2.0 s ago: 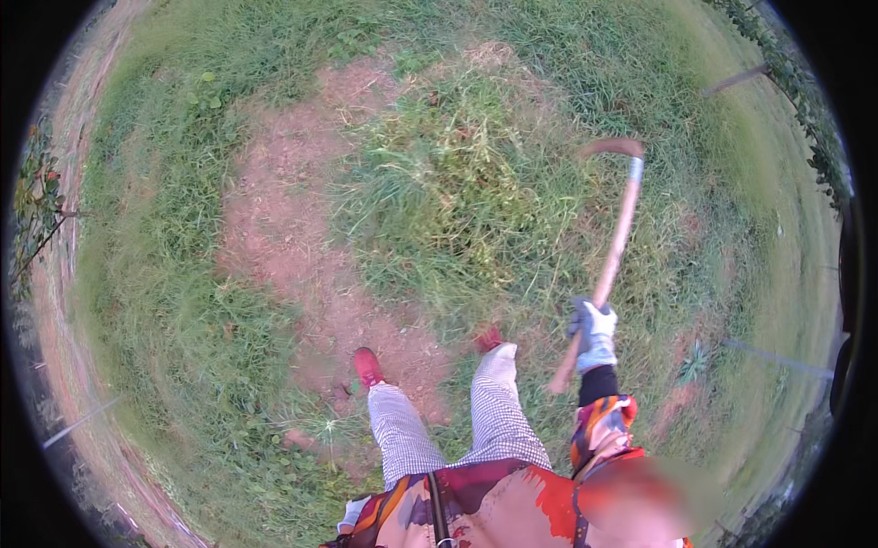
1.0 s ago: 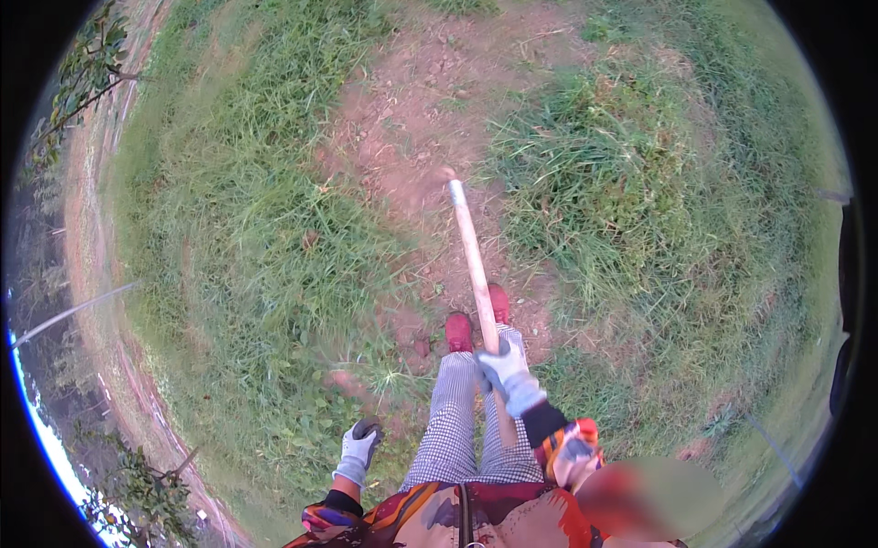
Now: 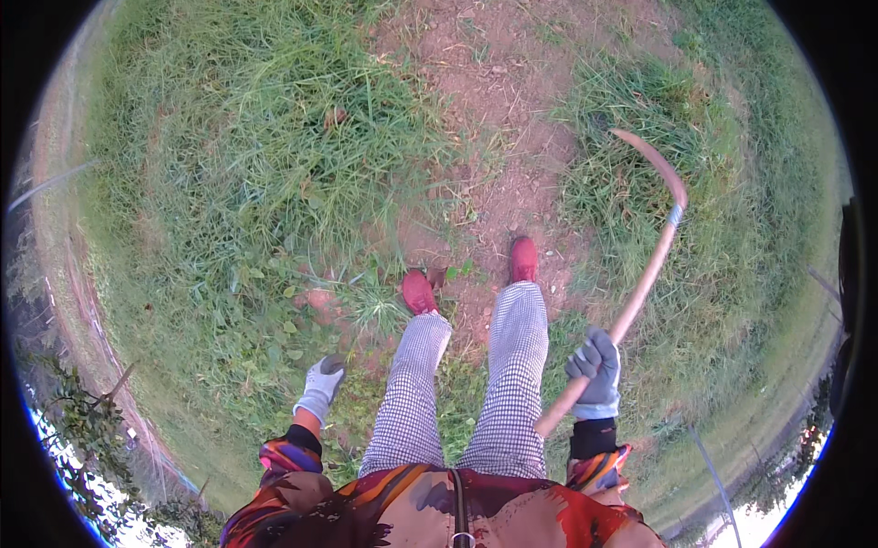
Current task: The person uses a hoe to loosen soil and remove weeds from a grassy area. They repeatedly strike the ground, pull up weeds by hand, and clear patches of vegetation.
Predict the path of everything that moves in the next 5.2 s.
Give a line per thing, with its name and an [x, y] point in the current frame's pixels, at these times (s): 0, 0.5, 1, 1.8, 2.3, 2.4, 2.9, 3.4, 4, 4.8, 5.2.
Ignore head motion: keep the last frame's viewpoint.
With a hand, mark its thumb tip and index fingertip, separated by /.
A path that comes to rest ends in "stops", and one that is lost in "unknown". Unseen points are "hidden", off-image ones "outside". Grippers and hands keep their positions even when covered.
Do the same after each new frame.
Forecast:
sickle with wooden handle: [648, 281] [487, 280] [470, 289] [434, 325] [449, 307] [456, 295] [449, 334] [438, 315] [480, 274] [467, 274] [458, 295]
left hand: [343, 373]/[341, 361] [381, 412]/[374, 403] [412, 297]/[404, 275] [378, 319]/[376, 317] [378, 315]/[375, 314] [377, 316]/[373, 315] [380, 313]/[374, 314] [382, 313]/[375, 314] [380, 315]/[370, 315] [379, 317]/[372, 318] [380, 322]/[374, 325]
right hand: [604, 338]/[595, 335] [473, 350]/[468, 352] [449, 365]/[447, 364] [450, 391]/[452, 385] [454, 380]/[456, 375] [453, 378]/[456, 373] [460, 392]/[463, 385] [453, 381]/[456, 374] [449, 370]/[450, 363] [449, 374]/[451, 368] [452, 382]/[455, 376]

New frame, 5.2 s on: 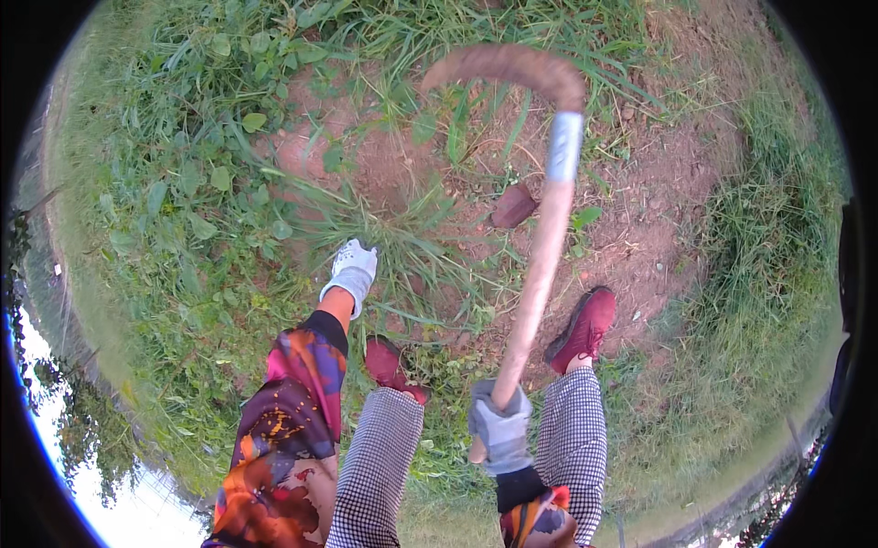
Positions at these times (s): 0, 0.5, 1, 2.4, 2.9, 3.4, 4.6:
sickle with wooden handle: [545, 260] [647, 265] [711, 371] [750, 115] [772, 123] [758, 115] [749, 80]
tuft of long-bladed grass: [376, 233] [268, 253] [721, 167] [784, 281] stops
bunch of grass with dry stems: hidden hidden hidden [569, 30] [533, 58] [612, 18] [507, 80]
left hand: [371, 247]/[356, 246] [268, 297]/[252, 281] [821, 321]/[826, 288] [564, 72]/[582, 69] [538, 71]/[529, 82] [638, 53]/[632, 12] [526, 179]/[505, 171]
right hand: [469, 406]/[475, 398] [543, 442]/[545, 428] [636, 475]/[633, 482] [749, 155]/[739, 151] [777, 126]/[767, 124] [772, 123]/[761, 120] [767, 93]/[754, 90]

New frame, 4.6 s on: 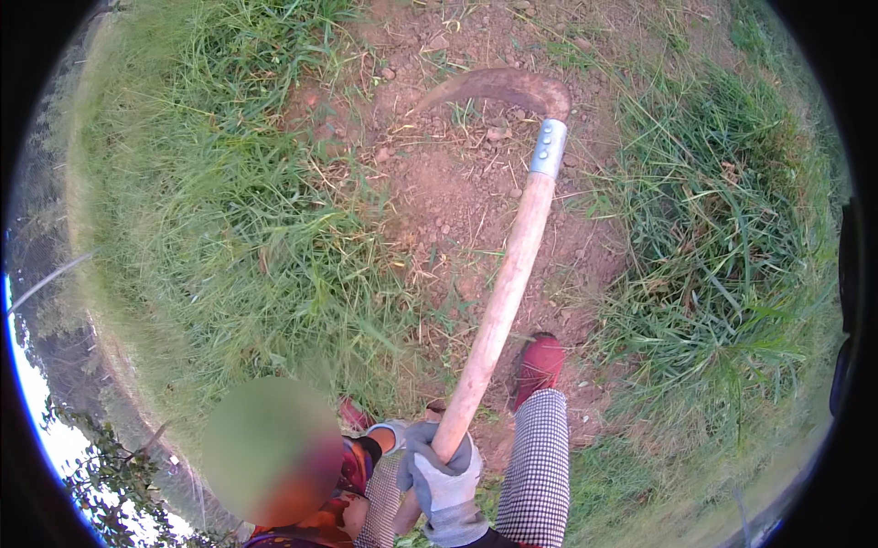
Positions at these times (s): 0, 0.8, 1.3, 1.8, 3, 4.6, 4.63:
sickle with wooden handle: [519, 260] [514, 258] [508, 268] [503, 256] [505, 256] [495, 284] [500, 285]
bunch of grass with dry stems: [377, 363] [391, 272] [391, 272] [391, 272] [418, 322] [411, 306] [411, 306]
left hand: [414, 424]/[408, 415] [378, 222]/[354, 193] [368, 219]/[351, 204] [357, 214]/[341, 189] [445, 348]/[431, 341] [389, 271]/[374, 269] [393, 273]/[378, 272]

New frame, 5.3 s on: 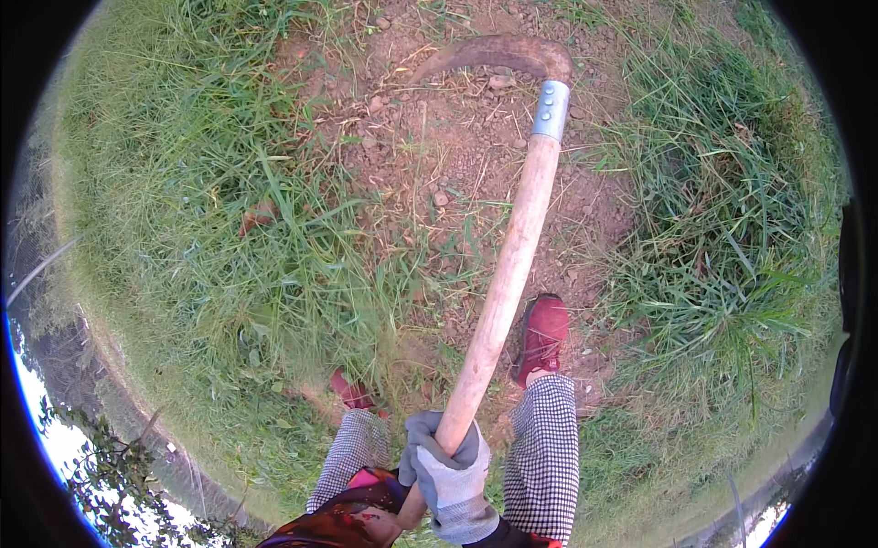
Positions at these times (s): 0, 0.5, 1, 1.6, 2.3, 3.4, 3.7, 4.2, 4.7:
sickle with wooden handle: [521, 240] [501, 228] [501, 234] [524, 235] [559, 232] [548, 224] [538, 236] [546, 229] [524, 237]
bunch of grass with dry stems: [391, 342] [412, 276] [420, 261] [452, 291] [446, 266] [429, 272] [421, 253] [395, 296] [443, 310]
left hand: [445, 415]/[442, 408] [400, 237]/[388, 210] [409, 230]/[387, 220] [463, 305]/[459, 267] [421, 236]/[423, 213] [395, 220]/[385, 181] [396, 199]/[388, 200] [383, 298]/[359, 280] [421, 307]/[411, 282]
right hand: [417, 436]/[420, 422] [410, 432]/[413, 419] [404, 433]/[407, 421] [425, 424]/[428, 414] [446, 419]/[446, 411] [439, 419]/[438, 406] [435, 425]/[434, 414] [427, 419]/[425, 408] [420, 415]/[419, 408]

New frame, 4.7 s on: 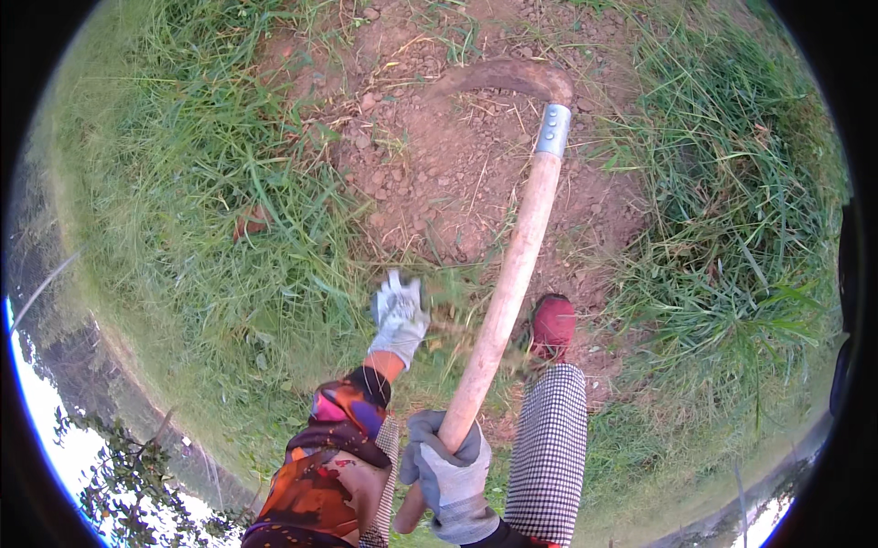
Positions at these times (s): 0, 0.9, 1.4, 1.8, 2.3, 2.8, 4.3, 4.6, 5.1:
sickle with wooden handle: [524, 247] [504, 240] [528, 252] [558, 259] [525, 253] [441, 219] [524, 239] [527, 278] [514, 269]
bunch of grass with dry stems: [446, 308] [436, 278] [438, 288] [422, 374] [442, 321] [489, 307] [753, 286] [732, 240] [732, 240]
left hand: [423, 308]/[412, 282] [404, 263]/[380, 244] [413, 277]/[400, 273] [427, 394]/[423, 388] [432, 308]/[435, 279] [462, 281]/[463, 249] [719, 423]/[760, 393] [386, 294]/[408, 240] [386, 281]/[395, 258]
right hand: [417, 434]/[417, 425] [410, 441]/[410, 428] [420, 445]/[420, 433] [431, 447]/[433, 437] [417, 445]/[421, 433] [386, 450]/[394, 436] [419, 429]/[425, 420] [432, 430]/[438, 421] [429, 429]/[434, 419]

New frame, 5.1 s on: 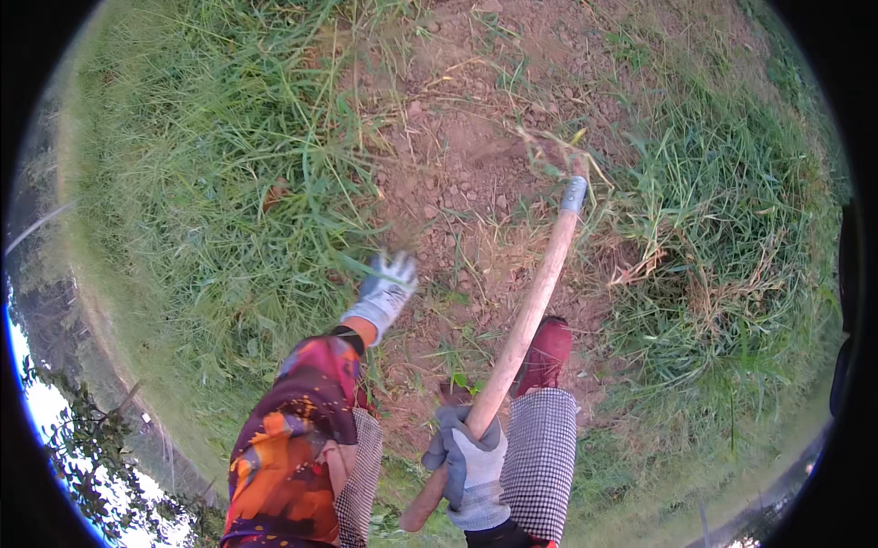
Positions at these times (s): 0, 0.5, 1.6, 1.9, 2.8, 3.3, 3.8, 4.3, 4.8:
sickle with wooden handle: [542, 285] [532, 286] [521, 294] [487, 322] [696, 512] outside hidden [643, 261] [493, 121]
handful of leafy weeds with roots: [336, 253] [333, 249] [308, 317] [220, 352] [173, 56] [741, 275] [741, 275] hidden hidden
left hand: [399, 286]/[411, 266] [355, 277]/[349, 251] [295, 381]/[286, 361] [174, 420]/[178, 408] unknown
right hand: [447, 425]/[451, 416] [442, 428]/[443, 423] [446, 424]/[448, 419] [429, 442]/[430, 439] outside outside unknown

